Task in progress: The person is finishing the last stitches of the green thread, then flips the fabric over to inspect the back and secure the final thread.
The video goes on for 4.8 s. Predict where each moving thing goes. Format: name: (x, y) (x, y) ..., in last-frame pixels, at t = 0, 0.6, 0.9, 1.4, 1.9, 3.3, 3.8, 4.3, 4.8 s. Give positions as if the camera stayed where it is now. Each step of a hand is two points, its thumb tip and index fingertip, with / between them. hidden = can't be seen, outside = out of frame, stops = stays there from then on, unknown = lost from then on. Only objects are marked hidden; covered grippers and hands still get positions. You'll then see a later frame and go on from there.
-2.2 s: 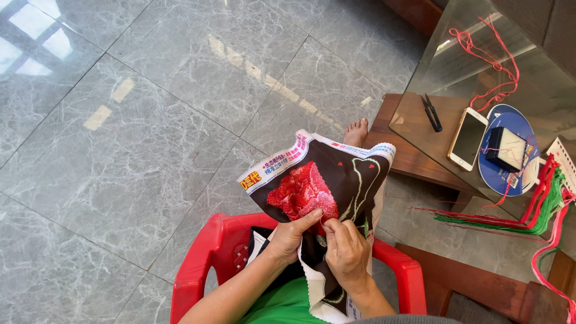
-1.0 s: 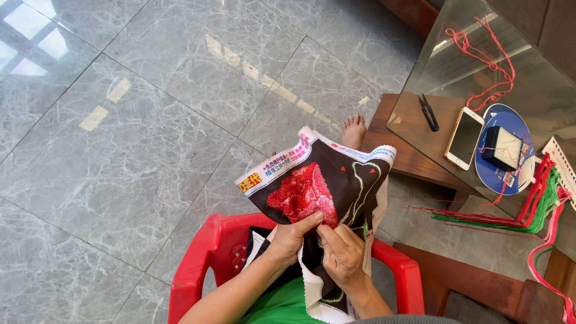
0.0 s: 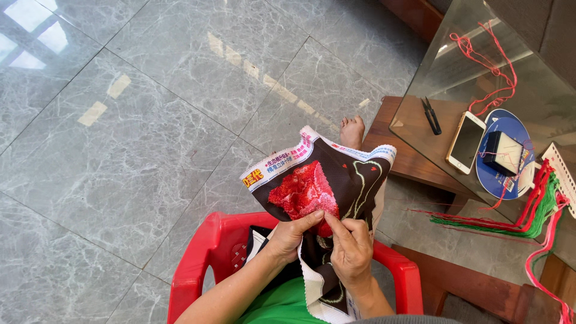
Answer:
needle with red thread: (325, 214) (331, 217) (340, 222) (334, 213) (325, 221) (328, 226) (322, 223) (324, 230) (325, 230)
left hand: (320, 213)/(322, 206) (321, 213)/(322, 204) (320, 213)/(321, 201) (324, 217)/(323, 203) (313, 206)/(318, 201) (313, 210)/(317, 209) (310, 205)/(317, 201) (315, 209)/(315, 204) (321, 214)/(318, 213)
right hand: (334, 224)/(331, 213) (340, 225)/(337, 217) (347, 228)/(344, 223) (337, 217)/(338, 212) (328, 224)/(331, 220) (338, 233)/(333, 235) (325, 223)/(327, 223) (328, 235)/(328, 237) (328, 237)/(327, 241)

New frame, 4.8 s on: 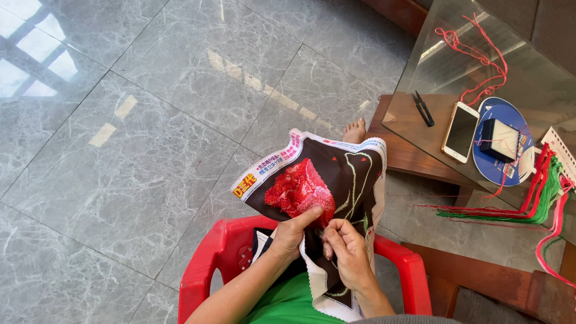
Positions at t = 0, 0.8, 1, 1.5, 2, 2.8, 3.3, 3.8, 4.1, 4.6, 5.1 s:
needle with red thread: (324, 225) (327, 216) (328, 213) (320, 224) (324, 219) (330, 211) (330, 211) (330, 210) (331, 211) (328, 213) (326, 214)
left hand: (319, 209)/(317, 209) (311, 210)/(312, 198) (317, 216)/(315, 205) (318, 209)/(319, 204) (318, 209)/(317, 196) (319, 210)/(319, 201) (319, 210)/(319, 200) (320, 210)/(320, 202) stops
right hand: (328, 231)/(326, 235) (329, 219)/(331, 214) (331, 216)/(330, 218) (324, 228)/(325, 224) (346, 264)/(340, 239) (335, 218)/(332, 209) (336, 217)/(332, 210) (336, 217)/(332, 209) (337, 216)/(333, 210) (332, 218)/(330, 212) (329, 219)/(327, 212)

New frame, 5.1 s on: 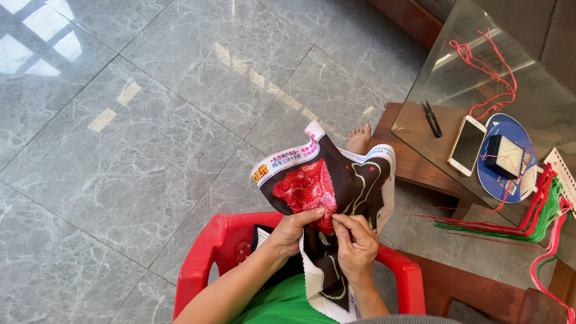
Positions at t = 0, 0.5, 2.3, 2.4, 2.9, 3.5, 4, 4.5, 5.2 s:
needle with red thread: (331, 216) (332, 218) hidden hidden (326, 206) (312, 224) (330, 223) stops
left hand: (323, 211)/(327, 206) (327, 214)/(328, 211) (324, 202)/(320, 191) (320, 202)/(322, 195) (317, 206)/(319, 201) (319, 209)/(318, 206) stops

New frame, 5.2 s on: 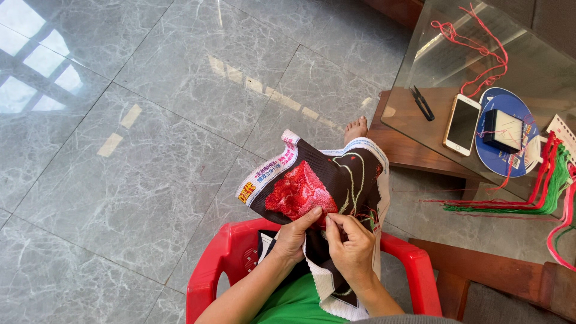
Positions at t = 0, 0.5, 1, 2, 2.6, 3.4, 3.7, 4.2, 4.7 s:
needle with red thread: (327, 215) (327, 214) (326, 217) (332, 218) (334, 219) (335, 216) (335, 215) stops
right hand: (330, 219)/(328, 216) (331, 218)/(329, 216) (327, 219)/(329, 218) (336, 222)/(334, 217) (338, 223)/(337, 218) (339, 222)/(338, 217) (339, 221)/(338, 216) (345, 218)/(342, 212) (343, 216)/(340, 211)

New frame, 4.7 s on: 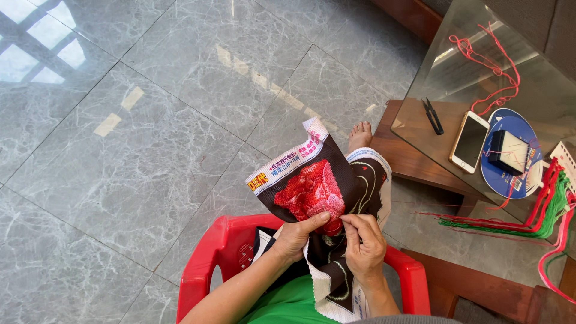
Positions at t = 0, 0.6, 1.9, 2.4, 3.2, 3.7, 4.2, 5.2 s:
dark cross-stitch fabric with red rose: (330, 199) (330, 199) (331, 199) (330, 201) (329, 202) (323, 213) (328, 216) (318, 222)
needle with red thread: (340, 217) (339, 218) (336, 226) (333, 227) (335, 222) (328, 226) (336, 225) (312, 245)
left hand: (327, 216)/(327, 205) (328, 216)/(327, 206) (325, 215)/(329, 208) (324, 214)/(328, 207) (324, 213)/(329, 209) (302, 229)/(311, 227) (332, 284)/(334, 280) (307, 253)/(300, 232)
right hand: (346, 222)/(344, 216) (344, 222)/(343, 217) (338, 227)/(344, 226) (335, 229)/(340, 229) (337, 228)/(340, 221) (332, 227)/(331, 224) (338, 227)/(335, 225) (318, 244)/(318, 248)

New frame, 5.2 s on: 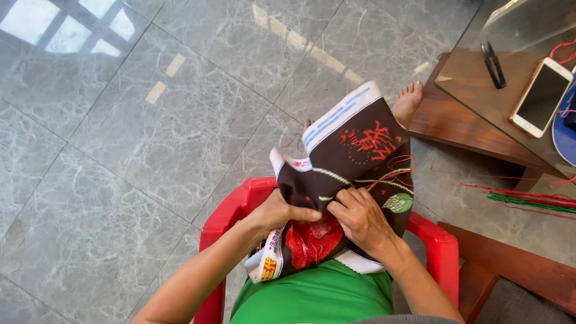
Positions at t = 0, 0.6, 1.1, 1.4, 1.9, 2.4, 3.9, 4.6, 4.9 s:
dark cross-stitch fabric with red rose: (335, 184) (342, 184) (345, 185) (360, 168) (355, 172) (353, 173) (348, 171) stops
needle with red thread: (328, 208) (337, 200) (348, 211) (366, 192) (362, 197) (358, 198) (358, 202) (353, 204) (352, 204)
left hand: (321, 215)/(316, 195) (328, 205)/(326, 190) (332, 204)/(330, 186) (350, 194)/(351, 182) (350, 197)/(350, 179) stops
right hand: (333, 207)/(334, 211) (343, 203)/(341, 203) (353, 214)/(351, 209) (366, 199)/(370, 191) (364, 202)/(367, 196) (362, 206)/(363, 197) (357, 207)/(368, 197) (356, 204)/(356, 205) (356, 206)/(355, 204)

